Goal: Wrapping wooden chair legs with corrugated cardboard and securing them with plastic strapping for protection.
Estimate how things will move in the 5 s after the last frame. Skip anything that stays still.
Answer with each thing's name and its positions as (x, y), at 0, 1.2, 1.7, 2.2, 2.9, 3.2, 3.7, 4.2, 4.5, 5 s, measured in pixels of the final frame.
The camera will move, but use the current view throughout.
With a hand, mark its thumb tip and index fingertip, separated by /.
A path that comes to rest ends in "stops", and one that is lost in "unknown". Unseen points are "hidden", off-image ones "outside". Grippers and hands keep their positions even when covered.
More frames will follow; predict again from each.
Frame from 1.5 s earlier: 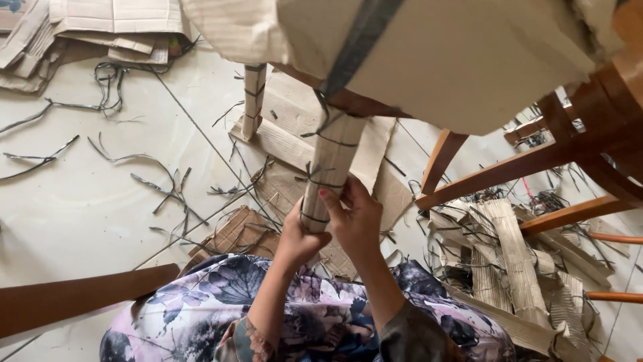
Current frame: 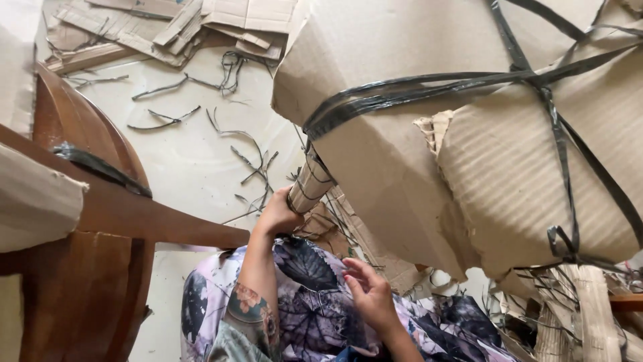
wooden chair wrapped in cardboard: (452, 136) (401, 153) (396, 132) (384, 125) (363, 130) (366, 127) (420, 141) (407, 143) (385, 136) (385, 136)
left hand: (299, 216)/(306, 196) (440, 298)/(440, 278) (398, 234)/(382, 211) (349, 209)/(334, 183) (379, 261)/(364, 252) (380, 266)/(369, 251) (387, 268)/(377, 251) (399, 283)/(368, 243) (401, 348)/(398, 331) (434, 335)/(439, 332)
right hand: (346, 281)/(344, 260) (426, 267)/(432, 256) (381, 259)/(394, 247) (353, 262)/(381, 240) (537, 224)/(503, 205) (530, 226)/(499, 198) (575, 250)/(553, 218) (524, 311)/(536, 280) (467, 348)/(470, 336) (453, 340)/(461, 333)

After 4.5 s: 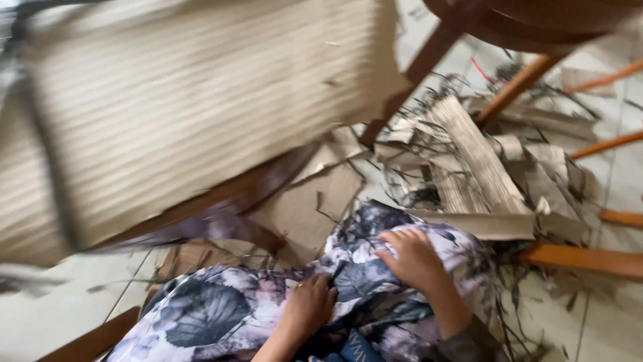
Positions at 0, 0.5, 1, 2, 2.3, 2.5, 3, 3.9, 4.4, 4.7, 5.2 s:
corrugated cardboard strip: (477, 225) (477, 225) (508, 223) (420, 242) (398, 246) (396, 243) (397, 234) (393, 236) (400, 236) (392, 237) (338, 266)
bunch of black plastic straps: hidden hidden hidden (420, 204) (420, 204) (420, 204) (420, 204) (424, 178) (424, 172) (401, 172) (342, 200)
left hand: (334, 292)/(327, 279) (345, 266)/(347, 260) (331, 271)/(335, 262) (346, 267)/(330, 236) (335, 263)/(334, 257) (341, 267)/(342, 260) (349, 260)/(349, 256) (341, 262)/(341, 259) (353, 261)/(353, 258) (349, 262)/(348, 255) (301, 292)/(298, 285)
right hand: (379, 251)/(379, 238) (363, 255)/(368, 243) (426, 229)/(432, 216) (400, 257)/(402, 256) (434, 215)/(442, 194) (421, 191)/(427, 150) (414, 173)/(416, 177) (431, 186)/(441, 198) (437, 177)/(445, 181) (414, 186)/(414, 187) (345, 217)/(350, 225)

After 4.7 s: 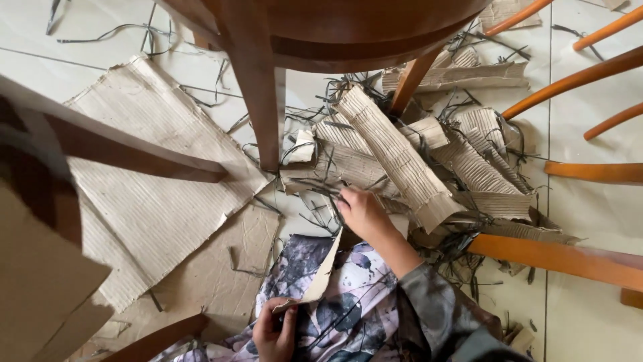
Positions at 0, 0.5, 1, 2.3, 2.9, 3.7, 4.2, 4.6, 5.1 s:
corrugated cardboard strip: (321, 277) (257, 343) outside (180, 348) outside outside outside (181, 343) (174, 344)
bunch of black plastic straps: (323, 189) (245, 261) (174, 319) stops
left hand: (293, 310)/(290, 303) outside outside outside/(206, 356) outside/(189, 355) outside (200, 359)/(189, 357) (206, 360)/(193, 352) (191, 361)/(183, 357)
right hand: (340, 201)/(341, 201) (249, 284)/(259, 289) outside outside outside outside outside outside outside

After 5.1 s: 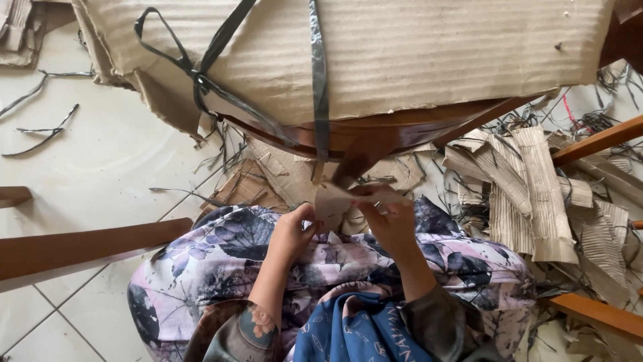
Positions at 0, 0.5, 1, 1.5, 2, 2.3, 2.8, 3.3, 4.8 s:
corrugated cardboard strip: (347, 201) (364, 218) (364, 268) (364, 263) (378, 258) (372, 257) (342, 186) (342, 233) (350, 179)
black plastic strap piece: hidden hidden (377, 201) (367, 184) (382, 241) (353, 207) (325, 228) (371, 281) (370, 170)
left hand: (319, 225)/(315, 218) (304, 214)/(300, 210) (352, 286)/(357, 266) (349, 287)/(358, 270) (354, 288)/(362, 209) (366, 265)/(382, 163) (345, 224)/(368, 175) (355, 277)/(354, 157) (348, 182)/(322, 157)
right hand: (355, 201)/(356, 198) (377, 224)/(375, 233) (365, 221)/(373, 228) (371, 188)/(373, 190) (370, 273)/(364, 232) (371, 246)/(368, 234) (351, 243)/(351, 230) (359, 246)/(362, 223) (382, 161)/(373, 175)

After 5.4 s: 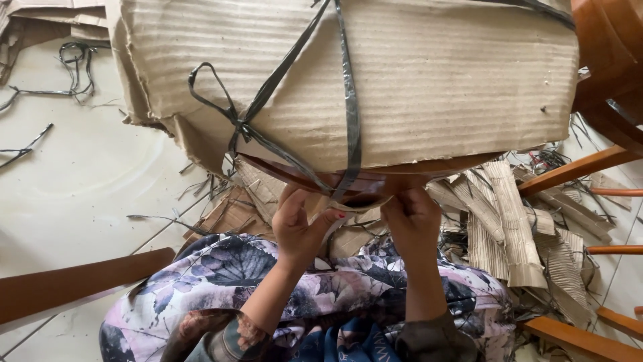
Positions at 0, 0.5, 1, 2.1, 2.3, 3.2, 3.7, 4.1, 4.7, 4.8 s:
corrugated cardboard strip: (354, 211) (359, 213) (362, 210) (373, 199) (370, 197) (370, 197) (359, 206) (340, 202) stops
black plastic strap piece: (380, 205) (351, 218) (369, 221) (371, 227) (373, 229) (374, 229) (348, 217) (347, 214) (354, 219) (351, 218)
left hand: (347, 217)/(323, 191) (344, 211)/(342, 216) (346, 223)/(358, 224) (368, 228)/(372, 227) (367, 224)/(371, 226) (370, 235)/(368, 230) (329, 213)/(321, 217) (323, 213)/(315, 212) (312, 197)/(310, 197) (317, 197)/(313, 194)
right hand: (388, 193)/(381, 196) (367, 223)/(357, 214) (375, 228)/(382, 223) (360, 243)/(365, 240) (368, 250)/(384, 236) (394, 226)/(382, 221) (369, 225)/(358, 224) (370, 227)/(364, 228) (375, 240)/(363, 238) (375, 245)/(362, 238)

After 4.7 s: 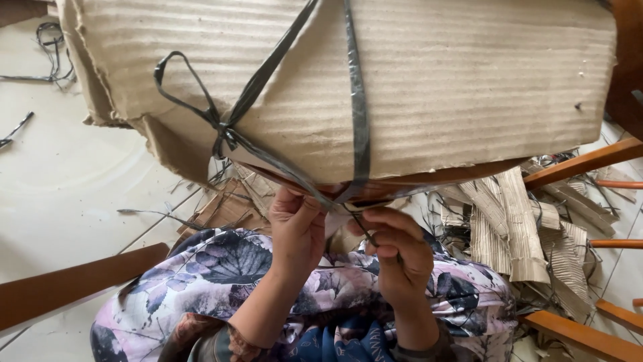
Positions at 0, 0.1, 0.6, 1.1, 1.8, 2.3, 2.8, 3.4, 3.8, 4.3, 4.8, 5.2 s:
black plastic strap piece: (359, 222) (357, 221) (350, 216) (356, 217) (351, 212) (350, 215) (353, 208) (356, 212) (351, 217) (359, 215) hidden hidden
left hand: (313, 195)/(310, 196) (318, 195)/(314, 193) (324, 213)/(317, 196) (350, 216)/(346, 216) (349, 221)/(345, 219) (345, 214)/(347, 215) (345, 217)/(342, 213) (346, 226)/(325, 180) (344, 225)/(319, 216) (336, 199)/(326, 221) (367, 293)/(364, 291) (336, 248)/(338, 248)
right hand: (383, 246)/(369, 243) (384, 254)/(369, 245) (369, 244)/(361, 236) (376, 240)/(362, 232) (350, 233)/(352, 227) (355, 223)/(359, 220) (367, 213)/(360, 213) (362, 224)/(361, 217) (356, 234)/(366, 220) (386, 229)/(395, 226) (385, 231)/(385, 227) (374, 220)/(377, 214)

